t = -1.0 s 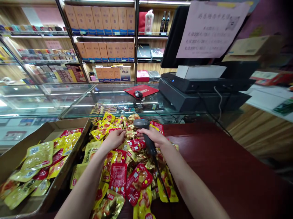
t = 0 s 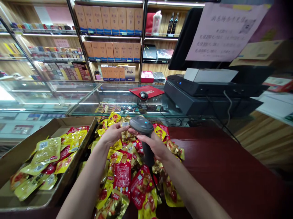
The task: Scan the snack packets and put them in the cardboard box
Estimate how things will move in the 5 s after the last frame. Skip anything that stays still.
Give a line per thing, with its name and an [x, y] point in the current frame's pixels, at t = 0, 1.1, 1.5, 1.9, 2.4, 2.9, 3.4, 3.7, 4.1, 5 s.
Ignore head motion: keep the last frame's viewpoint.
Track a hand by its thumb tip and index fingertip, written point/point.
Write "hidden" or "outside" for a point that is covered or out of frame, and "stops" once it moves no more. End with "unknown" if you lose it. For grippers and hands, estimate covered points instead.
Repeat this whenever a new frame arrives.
black handheld barcode scanner: [145, 138] [141, 139] [141, 138] [141, 138] [141, 138] [148, 135] [137, 132] [87, 123] [93, 124] [155, 129]
gold foil snack packet: hidden [129, 122] [129, 122] [130, 122] [130, 122] [133, 126] [119, 126] [68, 121] [70, 134] hidden
right hand: [138, 136]/[135, 131] [132, 138]/[135, 141] [132, 137]/[136, 143] [132, 137]/[136, 140] [133, 137]/[136, 141] [143, 129]/[142, 129] [132, 125]/[131, 127] [79, 117]/[81, 120] [86, 118]/[86, 120] [150, 125]/[150, 125]

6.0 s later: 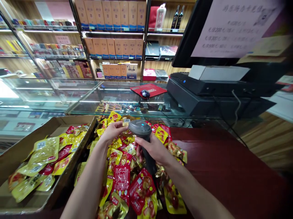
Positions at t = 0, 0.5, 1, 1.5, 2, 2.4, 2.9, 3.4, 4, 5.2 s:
black handheld barcode scanner: [144, 139] [145, 140] [144, 140] [144, 139] [149, 137] [148, 138] [84, 122] [77, 122] [152, 133] [156, 131]
gold foil snack packet: [128, 125] [130, 125] [130, 125] [130, 125] [133, 129] [131, 131] [72, 119] [61, 130] stops
gold foil snack packet: hidden hidden hidden hidden hidden hidden hidden hidden [135, 129] [141, 127]
left hand: [129, 128]/[129, 127] [134, 131]/[134, 126] [135, 132]/[134, 126] [135, 132]/[135, 128] [134, 130]/[134, 127] [129, 121]/[130, 123] [52, 107]/[66, 111] [44, 114]/[55, 118] [130, 120]/[130, 120] [142, 137]/[140, 126]
right hand: [134, 139]/[136, 142] [136, 138]/[138, 143] [136, 137]/[139, 142] [135, 138]/[138, 142] [140, 133]/[140, 130] [141, 130]/[139, 127] [71, 113]/[71, 114] [65, 117]/[66, 120] [144, 124]/[143, 126] [150, 125]/[148, 125]

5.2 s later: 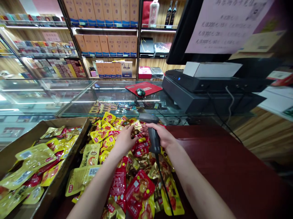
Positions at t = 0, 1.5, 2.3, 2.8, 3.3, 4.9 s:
black handheld barcode scanner: [152, 131] [132, 144] [133, 142] [122, 130] [40, 134] [158, 135]
gold foil snack packet: [136, 128] [118, 120] [118, 121] [78, 134] [0, 160] hidden
red snack packet: [141, 145] hidden hidden hidden hidden [146, 139]
left hand: [138, 137]/[136, 126] [119, 124]/[117, 125] [119, 124]/[116, 126] unknown
right hand: [146, 125]/[144, 125] [123, 146]/[127, 148] [125, 143]/[126, 139] [113, 124]/[116, 126] [20, 128]/[27, 131] [149, 136]/[148, 129]

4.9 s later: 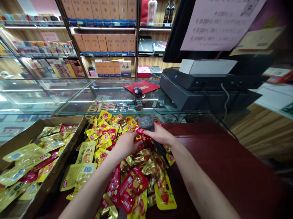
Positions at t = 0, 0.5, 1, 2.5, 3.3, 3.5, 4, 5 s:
black handheld barcode scanner: [152, 132] [151, 133] [148, 132] [130, 143] [131, 143] [131, 143] [145, 133] [54, 126]
red snack packet: [141, 136] [140, 133] [133, 127] [121, 118] [120, 118] [120, 117] [129, 126] [58, 140]
left hand: [141, 143]/[140, 140] [143, 143]/[139, 139] [130, 124]/[129, 125] [118, 119]/[118, 120] [118, 119]/[117, 120] [118, 119]/[117, 120] [127, 123]/[126, 126] outside/[18, 126]
right hand: [143, 132]/[142, 126] [145, 127]/[142, 126] [143, 126]/[141, 126] [121, 145]/[126, 147] [122, 144]/[127, 149] [121, 145]/[127, 148] [140, 127]/[138, 126] [43, 117]/[40, 119]

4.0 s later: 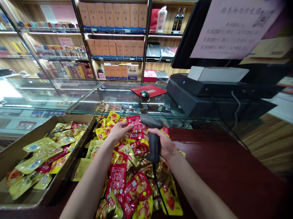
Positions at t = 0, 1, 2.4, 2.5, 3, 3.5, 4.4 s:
black handheld barcode scanner: [153, 136] [72, 122] [113, 151] [117, 154] [134, 135] [128, 132] [128, 131]
red snack packet: [135, 128] [71, 136] stops
flat yellow-gold snack packet: hidden hidden [107, 134] [111, 131] [119, 117] [126, 118] [126, 118]
left hand: [136, 124]/[134, 127] outside/[40, 120] [106, 148]/[103, 142] [108, 147]/[105, 140] [118, 125]/[116, 120] [124, 126]/[124, 122] [123, 128]/[125, 123]
right hand: [148, 129]/[146, 128] [63, 114]/[61, 115] unknown

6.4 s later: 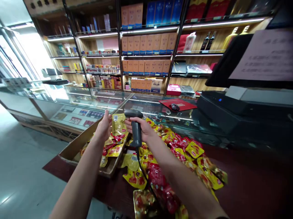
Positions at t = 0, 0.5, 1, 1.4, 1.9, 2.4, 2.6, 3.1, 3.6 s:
black handheld barcode scanner: [136, 126] [147, 133] [173, 148] [175, 145] [181, 137] [175, 140] stops
flat yellow-gold snack packet: [119, 124] [106, 136] stops
bright yellow snack packet: hidden hidden [156, 145] [158, 141] [157, 128] stops
left hand: [108, 111]/[116, 114] [123, 117]/[130, 121] [159, 144]/[155, 142] [160, 150]/[160, 141] [159, 130]/[157, 132] [160, 130]/[158, 132] [160, 130]/[157, 133] stops
right hand: [130, 120]/[130, 120] [141, 126]/[140, 126] [167, 140]/[165, 141] [169, 137]/[168, 137] [174, 134]/[172, 132] [167, 138]/[170, 142] stops

